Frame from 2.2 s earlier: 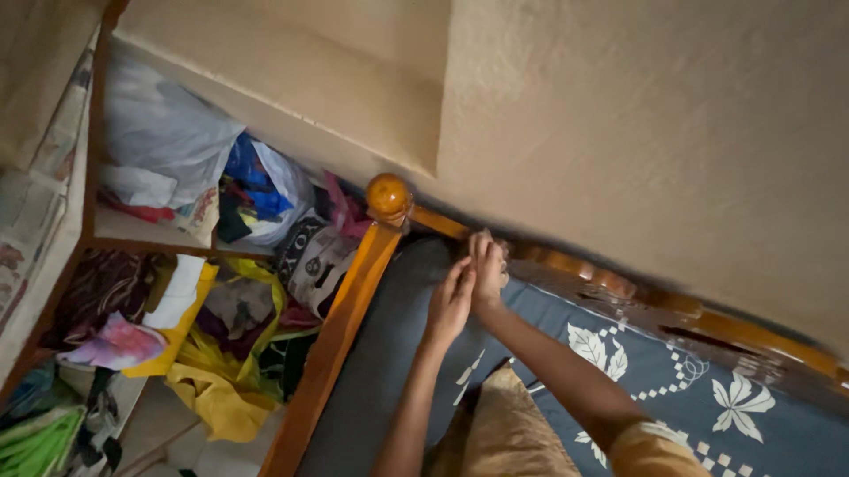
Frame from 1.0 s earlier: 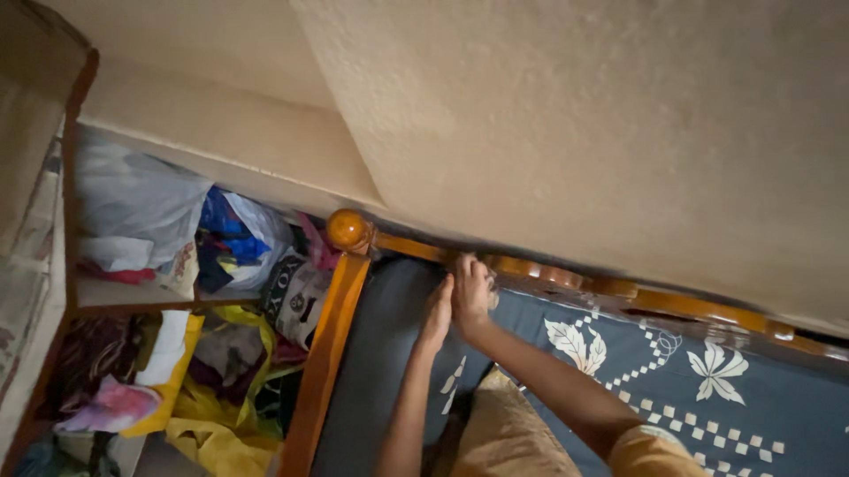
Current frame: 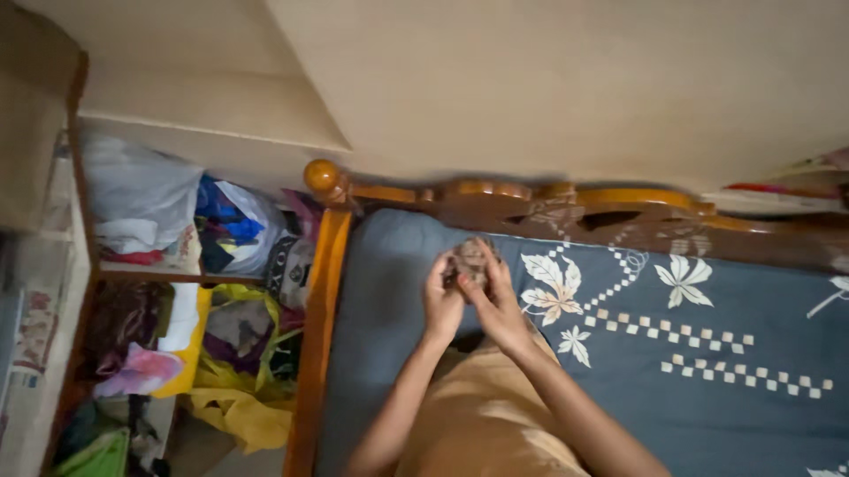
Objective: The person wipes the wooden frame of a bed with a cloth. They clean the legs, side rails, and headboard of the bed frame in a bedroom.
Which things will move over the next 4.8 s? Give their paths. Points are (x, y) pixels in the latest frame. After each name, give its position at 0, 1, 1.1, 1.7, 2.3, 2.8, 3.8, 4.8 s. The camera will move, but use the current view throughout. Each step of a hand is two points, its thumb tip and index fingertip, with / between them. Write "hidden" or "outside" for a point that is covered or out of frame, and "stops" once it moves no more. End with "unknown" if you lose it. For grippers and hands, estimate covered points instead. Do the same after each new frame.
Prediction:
small grey-brown cloth: (468, 262) (474, 194) (464, 194) (453, 190) (534, 204) (580, 211) (566, 192) (560, 194)
left hand: (469, 271)/(464, 250) (471, 249)/(465, 237) (464, 245)/(460, 233) (451, 233)/(447, 219) (523, 228)/(518, 208) (556, 220)/(549, 206) (576, 203)/(562, 186) (565, 219)/(562, 203)
right hand: (469, 277)/(477, 250) (475, 211)/(465, 191) (458, 213)/(449, 197) (456, 209)/(448, 190) (527, 217)/(538, 196) (580, 226)/(577, 215) (569, 206)/(573, 184) (568, 207)/(570, 190)

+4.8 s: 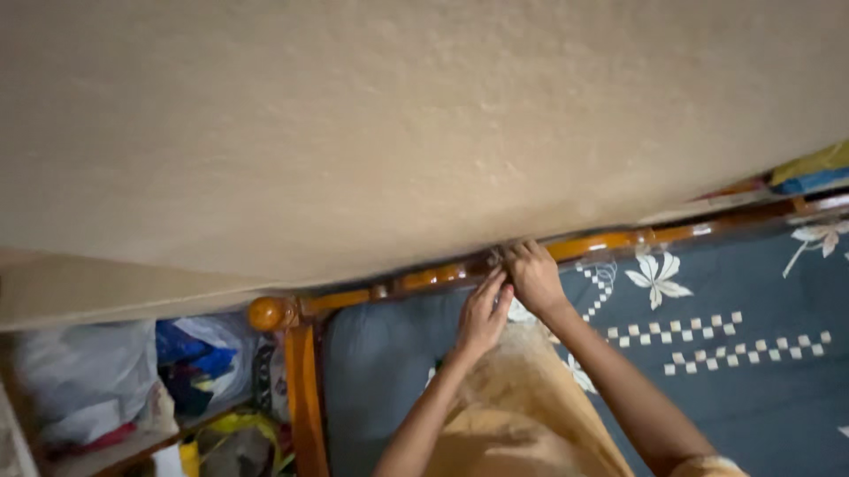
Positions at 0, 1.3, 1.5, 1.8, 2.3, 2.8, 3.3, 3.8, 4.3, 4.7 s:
small grey-brown cloth: (499, 258) (469, 270) (456, 270) (424, 273) (428, 261) (409, 275) (453, 271) (406, 277) (455, 270) (410, 272)
left hand: (509, 289)/(503, 269) (448, 299)/(450, 286) (415, 301)/(418, 289) (412, 299)/(408, 291) (413, 302)/(408, 293) (430, 305)/(408, 293) (460, 301)/(446, 284) (420, 306)/(402, 292) (435, 299)/(410, 288) (443, 304)/(410, 290)
right hand: (510, 269)/(507, 251) (453, 278)/(474, 258) (431, 282)/(461, 266) (419, 285)/(416, 279) (424, 280)/(424, 273) (413, 287)/(407, 285) (449, 283)/(453, 279) (409, 290)/(403, 285) (448, 277)/(449, 276) (419, 287)/(411, 287)

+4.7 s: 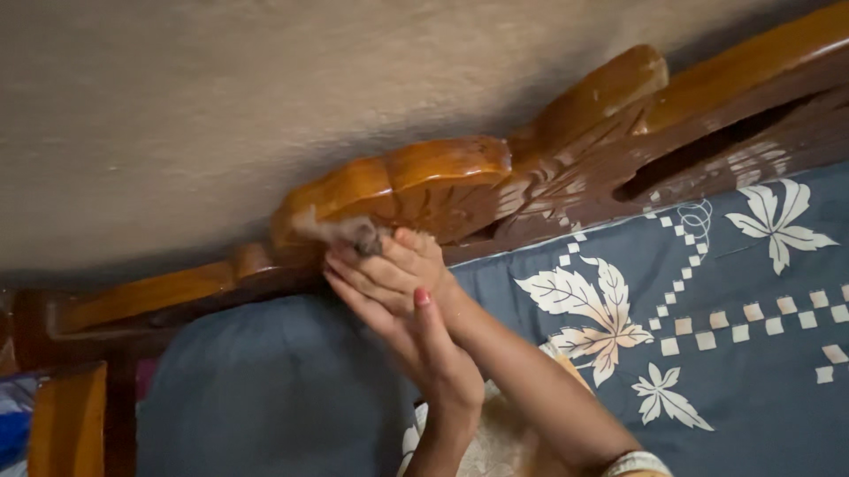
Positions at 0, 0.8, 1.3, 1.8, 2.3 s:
small grey-brown cloth: (345, 233) (327, 265) (314, 193) (369, 273) (435, 265)
left hand: (423, 294)/(336, 269) (421, 300)/(351, 290) (445, 320)/(343, 302) (462, 285)/(406, 275) (438, 290)/(411, 271)
right hand: (367, 267)/(347, 266) (376, 294)/(339, 277) (355, 285)/(323, 259) (430, 287)/(398, 277) (437, 287)/(459, 240)

